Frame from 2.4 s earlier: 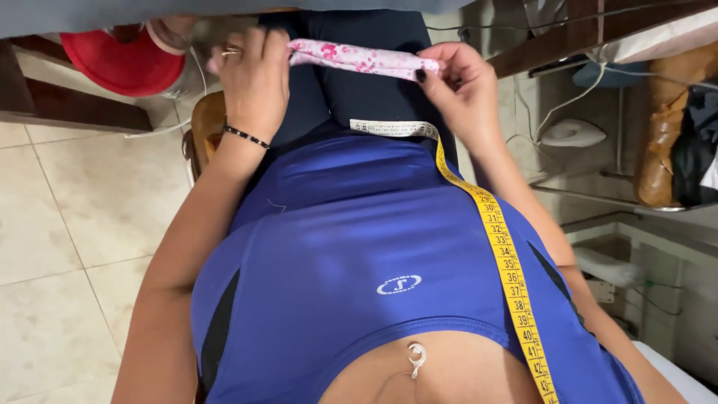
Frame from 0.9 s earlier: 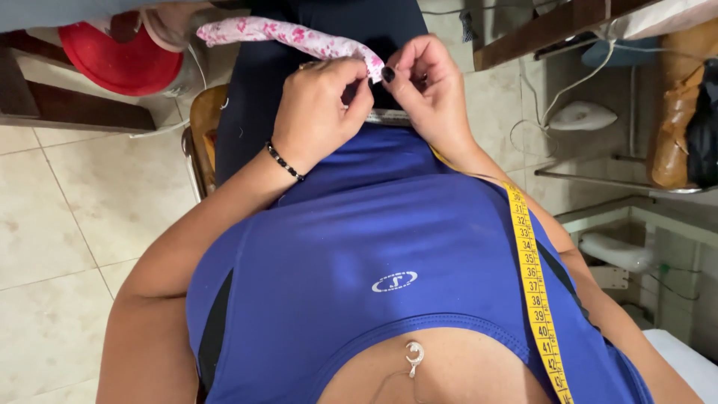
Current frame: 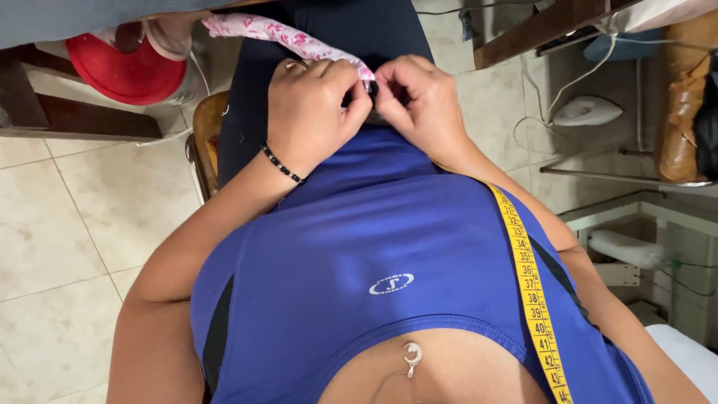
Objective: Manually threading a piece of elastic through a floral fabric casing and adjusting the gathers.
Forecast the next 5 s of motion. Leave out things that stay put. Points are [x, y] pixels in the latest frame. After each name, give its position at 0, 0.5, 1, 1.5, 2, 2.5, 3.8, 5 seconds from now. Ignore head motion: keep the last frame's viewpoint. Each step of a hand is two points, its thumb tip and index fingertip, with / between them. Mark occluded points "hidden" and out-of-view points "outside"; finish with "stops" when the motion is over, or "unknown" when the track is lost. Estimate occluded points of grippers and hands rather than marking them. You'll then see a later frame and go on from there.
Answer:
pink floral fabric casing: [294, 38] [298, 34] [295, 39] [294, 40] [296, 38] [297, 47] [312, 46] [294, 56]
left hand: [353, 79]/[344, 95] [351, 60]/[335, 85] [365, 77]/[354, 84] [354, 79]/[351, 85] [353, 84]/[344, 95] [369, 92]/[356, 107] [382, 71]/[350, 44] [359, 58]/[341, 63]
right hand: [379, 83]/[381, 88] [382, 68]/[384, 79] [381, 77]/[378, 83] [373, 84]/[370, 57] [375, 75]/[377, 77] [376, 83]/[374, 75] [396, 81]/[399, 71] [384, 55]/[386, 50]

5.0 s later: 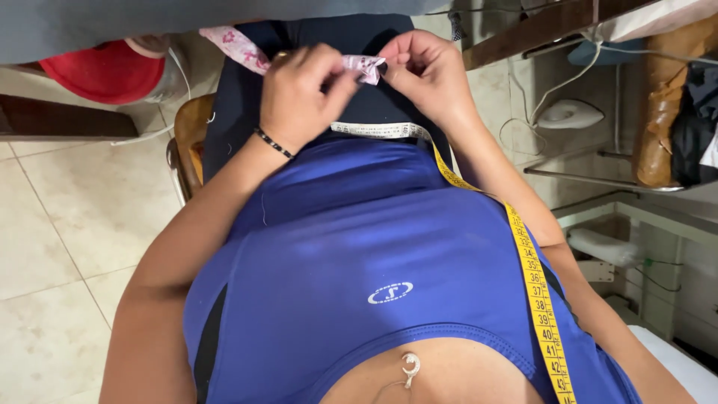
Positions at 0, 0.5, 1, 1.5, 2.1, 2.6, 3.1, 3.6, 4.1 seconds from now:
pink floral fabric casing: [287, 65] [272, 53] [270, 54] [257, 49] [285, 67] [315, 71] [305, 70] [321, 81] [308, 50]
left hand: [356, 69]/[337, 74] [338, 74]/[333, 81] [350, 60]/[350, 63] [340, 67]/[337, 68] [323, 65]/[302, 61] [328, 56]/[289, 65] [325, 58]/[296, 73] [347, 67]/[309, 77] [306, 33]/[283, 48]
right hand: [380, 66]/[383, 61] [389, 66]/[393, 67] [366, 63]/[369, 58] [347, 69]/[348, 60] [383, 69]/[383, 70] [445, 72]/[446, 69] [387, 107]/[389, 46] [448, 99]/[446, 96] [385, 103]/[379, 69]

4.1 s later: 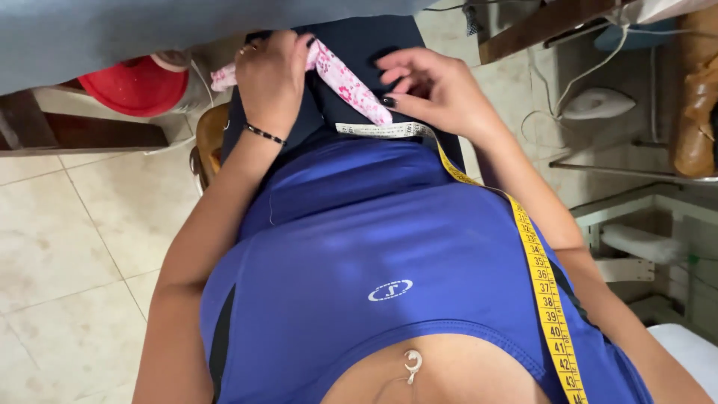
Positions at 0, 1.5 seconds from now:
pink floral fabric casing: [314, 54] [312, 21]
left hand: [312, 37]/[291, 54] [360, 77]/[366, 78]
right hand: [389, 100]/[381, 67] [383, 78]/[375, 71]

